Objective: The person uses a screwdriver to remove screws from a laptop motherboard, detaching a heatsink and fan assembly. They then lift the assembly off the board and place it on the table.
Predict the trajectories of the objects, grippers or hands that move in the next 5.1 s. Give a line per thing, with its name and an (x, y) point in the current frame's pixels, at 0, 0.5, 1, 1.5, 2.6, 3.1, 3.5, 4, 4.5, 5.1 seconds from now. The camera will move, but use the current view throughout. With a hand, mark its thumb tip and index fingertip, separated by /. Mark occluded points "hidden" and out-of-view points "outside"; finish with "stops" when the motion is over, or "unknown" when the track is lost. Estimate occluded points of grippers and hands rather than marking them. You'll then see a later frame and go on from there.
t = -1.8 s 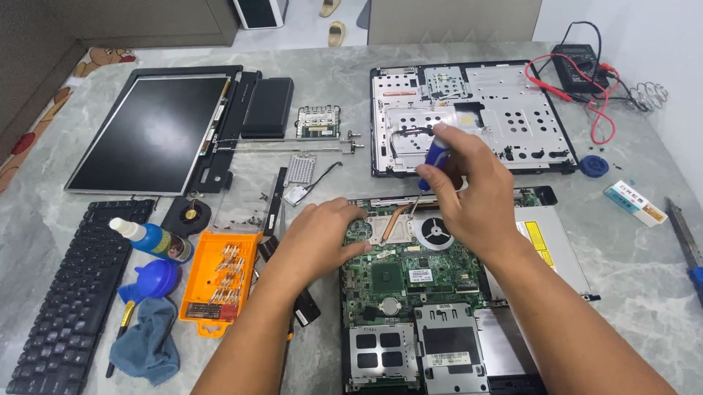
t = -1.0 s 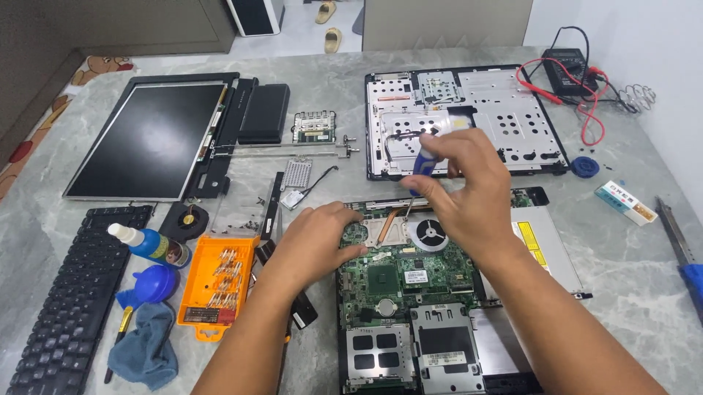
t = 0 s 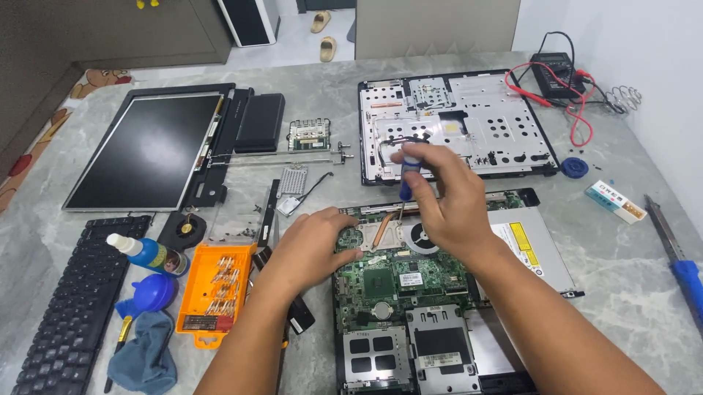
blue-handled screwdriver: (406, 189) (402, 184) (370, 218) (371, 215) (352, 210) (350, 213) (338, 218) (341, 216) (349, 211) (364, 191)
right hand: (406, 174)/(403, 148) (405, 177)/(399, 142) (376, 213)/(379, 181) (370, 210)/(374, 180) (347, 220)/(339, 185) (340, 220)/(337, 190) (334, 226)/(319, 195) (334, 227)/(318, 189) (337, 226)/(330, 181) (358, 197)/(361, 156)

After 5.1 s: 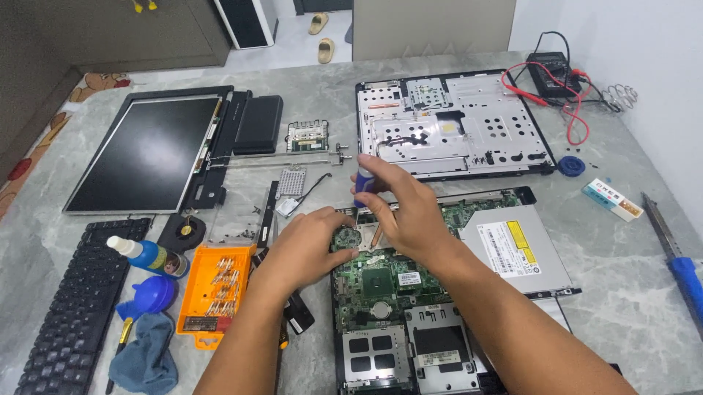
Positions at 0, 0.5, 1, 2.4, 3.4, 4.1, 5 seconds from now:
blue-handled screwdriver: (361, 192) (363, 192) (358, 192) (346, 191) (350, 192) (352, 191) (342, 195)
right hand: (356, 198)/(358, 158) (361, 196)/(363, 158) (353, 196)/(354, 158) (331, 194)/(320, 168) (346, 185)/(337, 162) (349, 181)/(336, 156) (331, 201)/(325, 159)

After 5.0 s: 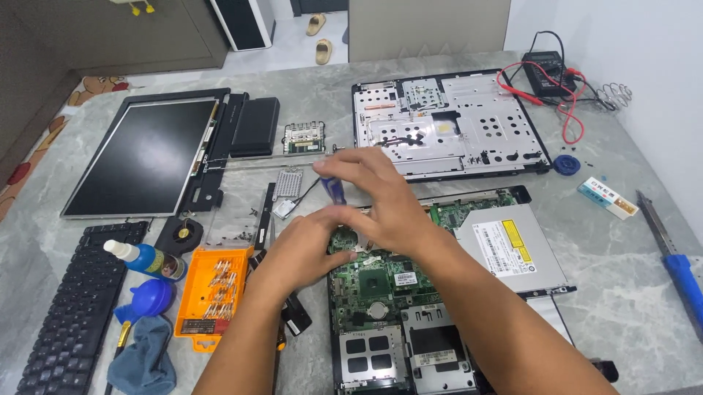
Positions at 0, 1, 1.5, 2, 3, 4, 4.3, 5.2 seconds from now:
blue-handled screwdriver: (337, 196) (347, 189) (357, 185) (419, 201) (410, 207) (410, 201) (410, 204) (406, 206)
left hand: (350, 256)/(348, 225) (352, 258)/(349, 226) (350, 256)/(349, 226) (351, 256)/(351, 225) (349, 257)/(350, 226) (359, 257)/(366, 216) (356, 256)/(363, 209) (354, 256)/(359, 211)
right hand: (326, 203)/(320, 161) (335, 191)/(328, 159) (366, 174)/(357, 144) (418, 192)/(427, 163) (403, 190)/(413, 171) (412, 195)/(408, 163) (407, 200)/(411, 163) (397, 209)/(398, 169)

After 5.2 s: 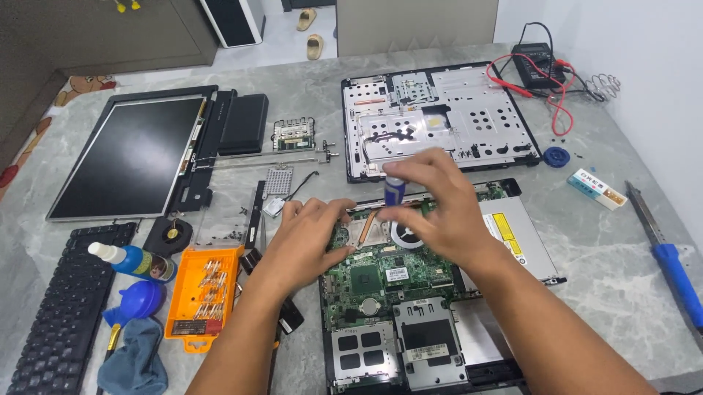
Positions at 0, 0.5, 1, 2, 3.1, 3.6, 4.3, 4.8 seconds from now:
blue-handled screwdriver: (393, 201) (390, 201) (407, 190) (387, 182) (388, 179) (385, 179) (348, 219) (342, 217)
left hand: (344, 252)/(349, 206) (344, 253)/(349, 207) (345, 253)/(350, 208) (346, 254)/(348, 209) (342, 254)/(346, 203) (338, 254)/(346, 205) (334, 256)/(340, 205) (334, 257)/(335, 220)
right hand: (384, 203)/(384, 163) (386, 205)/(378, 165) (418, 185)/(410, 143) (374, 189)/(381, 157) (382, 186)/(383, 144) (388, 182)/(384, 144) (352, 223)/(348, 190) (335, 213)/(328, 188)

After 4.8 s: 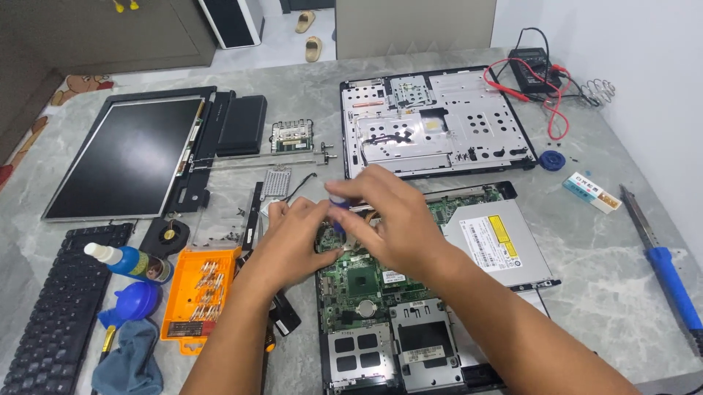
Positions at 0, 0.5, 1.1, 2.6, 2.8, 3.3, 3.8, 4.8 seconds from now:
blue-handled screwdriver: (339, 219) (339, 217) (328, 219) outside outside outside (347, 199) (339, 205)
left hand: (332, 259)/(333, 222) (340, 259)/(333, 229) (343, 258)/(332, 203) (338, 251)/(346, 221) (341, 254)/(346, 221) (341, 254)/(345, 222) (338, 260)/(332, 231) (336, 258)/(330, 229)
right hand: (333, 215)/(326, 190) (331, 220)/(317, 187) (341, 215)/(318, 187) (307, 385)/(302, 391) (299, 382)/(293, 382) (305, 358)/(288, 387) (349, 204)/(335, 189) (336, 216)/(335, 191)

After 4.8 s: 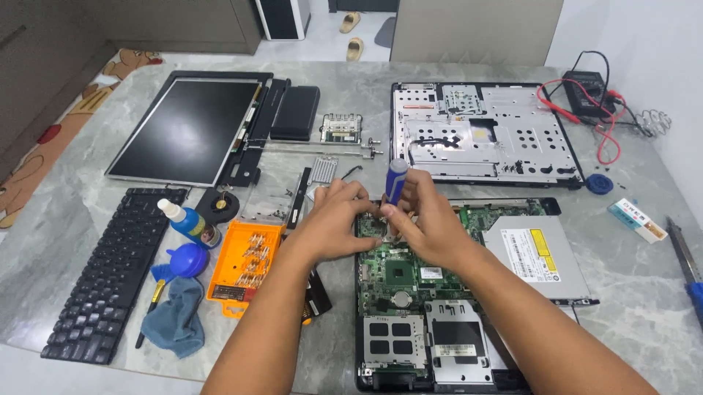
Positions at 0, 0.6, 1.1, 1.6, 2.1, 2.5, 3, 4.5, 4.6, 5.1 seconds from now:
blue-handled screwdriver: (392, 195) (387, 205) (382, 208) (385, 204) (382, 207) (384, 208) (384, 211) (390, 202) (389, 203) (426, 172)
left hand: (378, 247)/(373, 219) (378, 246)/(373, 218) (379, 246)/(373, 218) (376, 246)/(374, 216) (378, 250)/(373, 238) (379, 248)/(375, 243) stops
right hand: (387, 206)/(390, 182) (382, 218)/(386, 170) (386, 204)/(377, 174) (383, 201)/(377, 168) (376, 210)/(373, 177) (373, 201)/(371, 175) (380, 201)/(374, 177) (385, 194)/(374, 165) (382, 198)/(372, 169) (438, 160)/(430, 133)

